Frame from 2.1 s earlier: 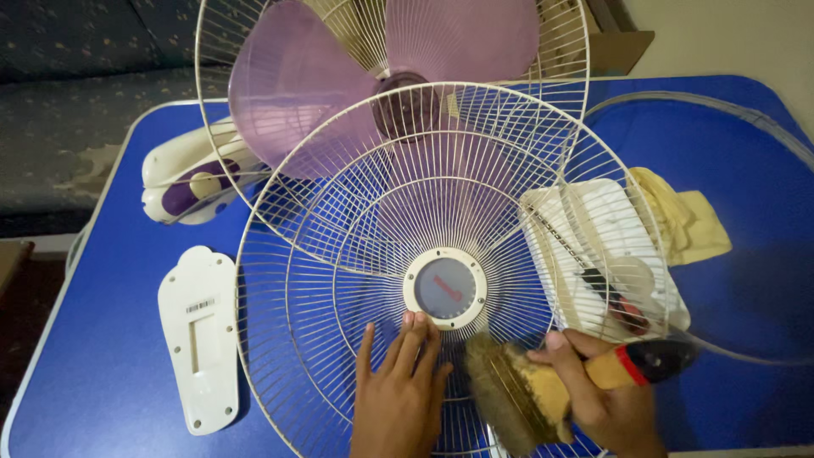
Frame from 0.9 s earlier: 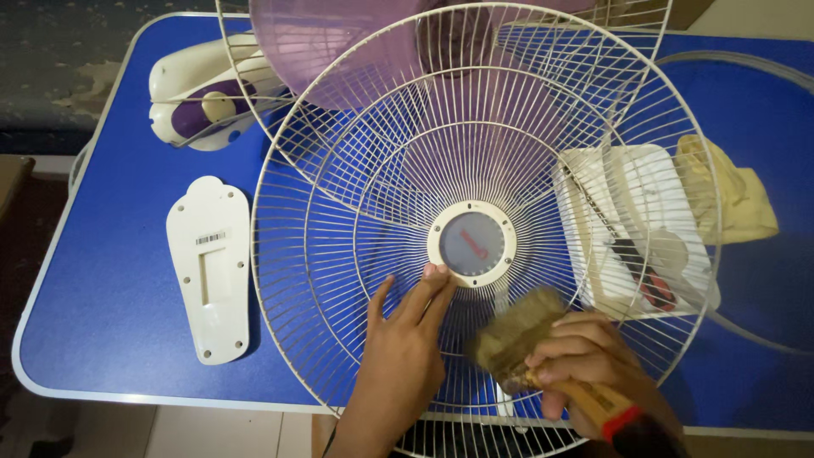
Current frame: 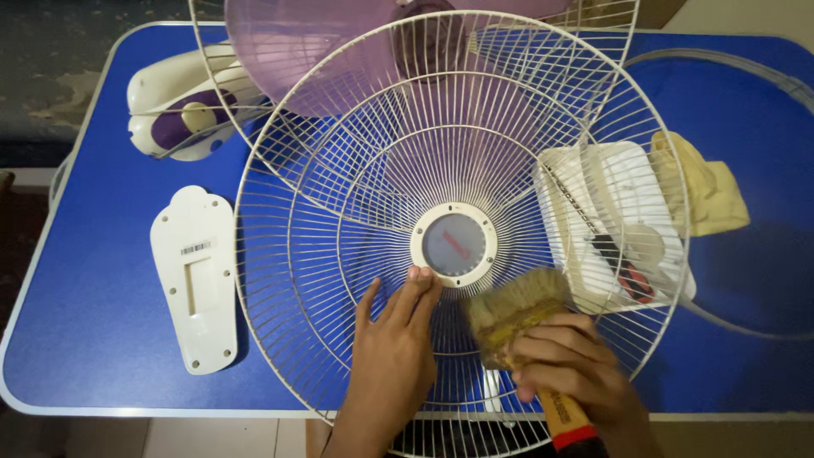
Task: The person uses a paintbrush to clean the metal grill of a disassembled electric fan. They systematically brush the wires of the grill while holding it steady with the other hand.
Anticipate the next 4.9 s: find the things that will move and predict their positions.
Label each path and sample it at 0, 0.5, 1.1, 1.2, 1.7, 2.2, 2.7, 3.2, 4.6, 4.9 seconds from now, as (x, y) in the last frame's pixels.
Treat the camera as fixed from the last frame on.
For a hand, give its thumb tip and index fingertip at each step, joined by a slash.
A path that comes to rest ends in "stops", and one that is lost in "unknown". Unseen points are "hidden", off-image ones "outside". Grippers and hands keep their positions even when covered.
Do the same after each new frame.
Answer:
wide paintbrush with wooden handle: (544, 366) (542, 372) (560, 382) (551, 373) (538, 378) (539, 379) (538, 375) (575, 355) (598, 328) (600, 334)
right hand: (518, 392)/(531, 367) (530, 412)/(529, 379) (532, 411)/(556, 392) (535, 409)/(545, 393) (535, 430)/(531, 397) (515, 413)/(531, 392) (512, 414)/(526, 390) (536, 349)/(573, 338) (580, 297)/(576, 263) (573, 309)/(562, 274)

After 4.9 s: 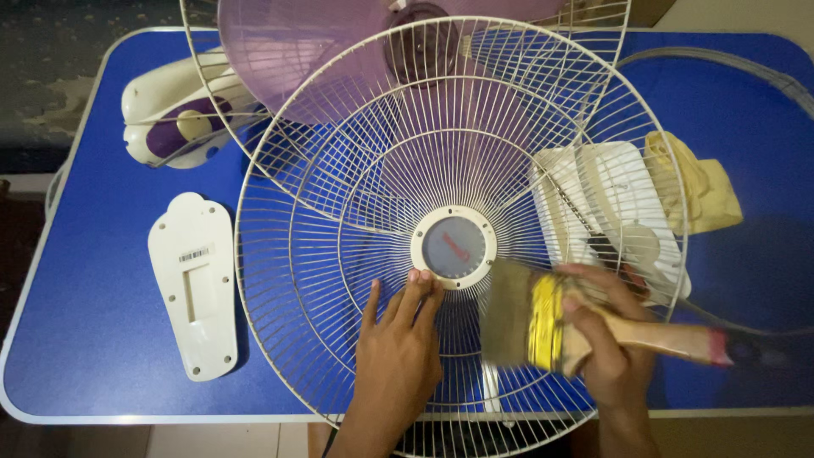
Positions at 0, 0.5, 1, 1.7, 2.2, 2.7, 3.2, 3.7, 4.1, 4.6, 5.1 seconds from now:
wide paintbrush with wooden handle: (598, 331) (599, 324) (600, 331) (601, 335) (611, 332) (604, 337) (596, 344) (596, 352) (592, 346) (608, 315) (630, 208)
left hand: (422, 328)/(434, 280) (426, 323)/(435, 280) (427, 323)/(435, 281) (427, 322)/(436, 278) (429, 323)/(438, 282) (428, 324)/(437, 282) (429, 323)/(436, 281) (430, 325)/(439, 283) (429, 319)/(437, 285) (445, 321)/(440, 280) (443, 321)/(442, 260)
right hand: (571, 306)/(560, 272) (562, 296)/(558, 268) (561, 303)/(550, 272) (553, 309)/(546, 278) (579, 301)/(579, 270) (572, 306)/(571, 275) (560, 314)/(553, 285) (550, 325)/(541, 296) (548, 324)/(532, 297) (561, 292)/(550, 259) (562, 190)/(590, 137)

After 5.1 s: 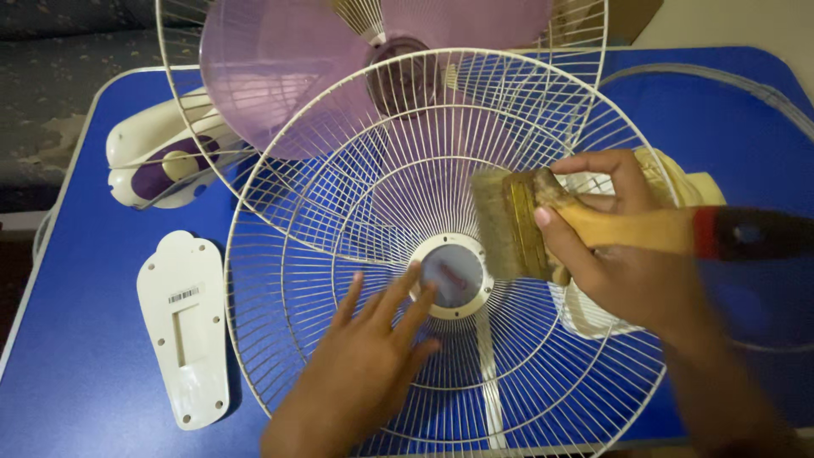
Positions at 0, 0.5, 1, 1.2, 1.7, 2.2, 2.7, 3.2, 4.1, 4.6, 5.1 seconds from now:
wide paintbrush with wooden handle: (608, 229) (523, 178) (421, 238) (409, 280) (403, 333) (403, 400) (388, 330) (380, 281) (417, 195) (420, 195) (447, 169)
white wire front fan grill: (450, 275) (443, 282) (432, 286) (431, 289) (436, 282) (432, 282) (427, 281) (412, 288) (418, 290) (423, 288) (427, 288)
left hand: (436, 348)/(432, 286) (276, 173)/(284, 131) (273, 212)/(308, 158) (290, 209)/(319, 157) (327, 224)/(357, 191) (332, 219)/(365, 186) (311, 200)/(335, 172) (164, 174)/(238, 135) (247, 182)/(249, 136) (246, 191)/(245, 143) (246, 189)/(247, 142)
right hand: (541, 215)/(564, 162) (454, 197)/(459, 146) (433, 251)/(390, 216) (422, 286)/(378, 272) (405, 339)/(371, 329) (397, 398)/(373, 401) (382, 322)/(346, 316) (390, 281)/(352, 274) (422, 213)/(391, 178) (422, 216)/(402, 165) (420, 181)/(430, 141)

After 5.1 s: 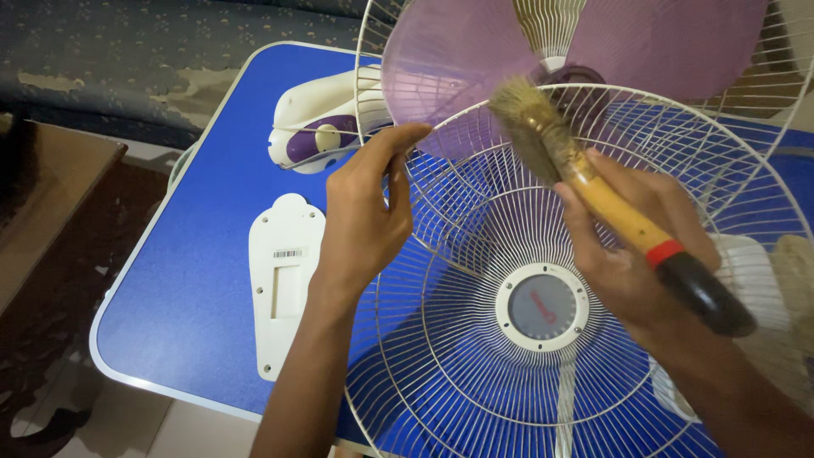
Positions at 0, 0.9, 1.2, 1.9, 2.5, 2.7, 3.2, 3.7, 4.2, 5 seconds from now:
wide paintbrush with wooden handle: (600, 197) (546, 222) (563, 215) (550, 224) (561, 240) (568, 249) (583, 259) (629, 247) (602, 222) (604, 243)
white wire front fan grill: (542, 305) (541, 306) (540, 305) (540, 304) (544, 306) (544, 307) (545, 307) (541, 306) (541, 296) (546, 285)
left hand: (400, 165)/(421, 124) (404, 164)/(427, 127) (404, 164)/(426, 130) (403, 167)/(429, 135) (401, 174)/(428, 142) (403, 170)/(434, 141) (499, 296)/(521, 176) (498, 271)/(529, 182) (463, 184)/(469, 137) (469, 173)/(483, 134)
right hand: (564, 202)/(594, 166) (526, 238)/(533, 195) (535, 229)/(548, 183) (540, 241)/(532, 206) (548, 251)/(542, 213) (547, 258)/(540, 216) (564, 297)/(556, 247) (610, 260)/(603, 234) (606, 284)/(612, 249) (617, 292)/(593, 259)

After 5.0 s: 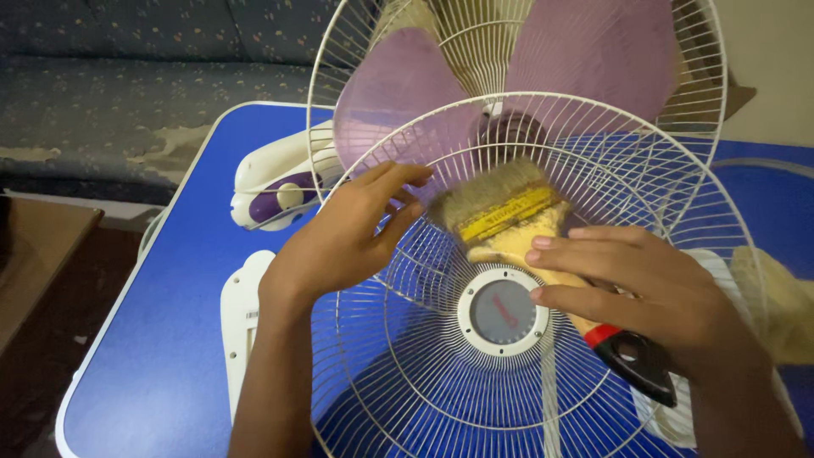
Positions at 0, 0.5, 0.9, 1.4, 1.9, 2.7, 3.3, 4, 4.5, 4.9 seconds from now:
wide paintbrush with wooden handle: (544, 267) (535, 272) (533, 273) (542, 274) (586, 277) (592, 274) (622, 239) (641, 227) (635, 234) (644, 243)
left hand: (419, 212)/(429, 175) (418, 214)/(431, 177) (422, 216)/(438, 187) (432, 234)/(452, 210) (431, 226)/(449, 201) (435, 230)/(451, 202) stops
right hand: (562, 312)/(536, 283) (553, 317)/(530, 293) (539, 303)/(537, 273) (529, 314)/(519, 262) (565, 262)/(551, 239) (573, 255)/(556, 242) (603, 221)/(628, 153) (629, 207)/(632, 148) (617, 216)/(603, 167) (614, 227)/(594, 180)

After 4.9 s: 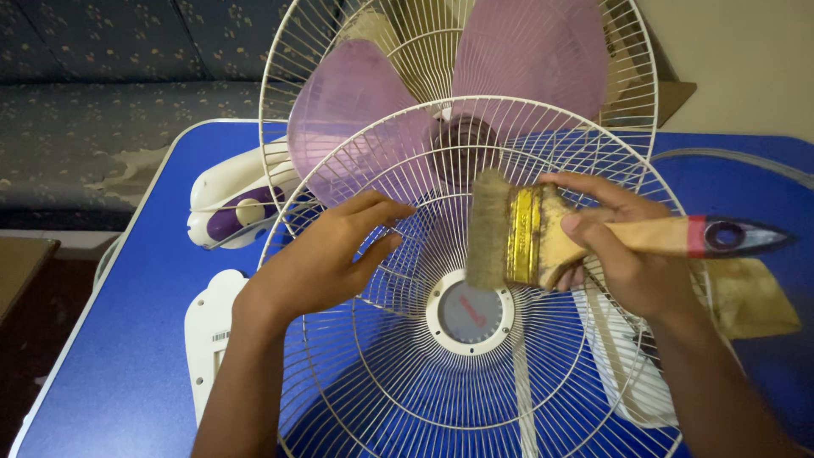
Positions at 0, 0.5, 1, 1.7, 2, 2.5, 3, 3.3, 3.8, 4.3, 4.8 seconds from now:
wide paintbrush with wooden handle: (598, 237) (598, 225) (602, 227) (606, 232) (607, 234) (607, 227) (614, 229) (614, 223) (613, 234) (614, 237) (615, 220)
right hand: (570, 223)/(549, 181) (587, 208)/(575, 161) (587, 206)/(574, 159) (585, 214)/(559, 179) (585, 213)/(559, 204) (593, 208)/(581, 162) (606, 205)/(584, 163) (610, 199)/(592, 155) (592, 216)/(562, 179) (599, 220)/(559, 200) (607, 198)/(592, 154)

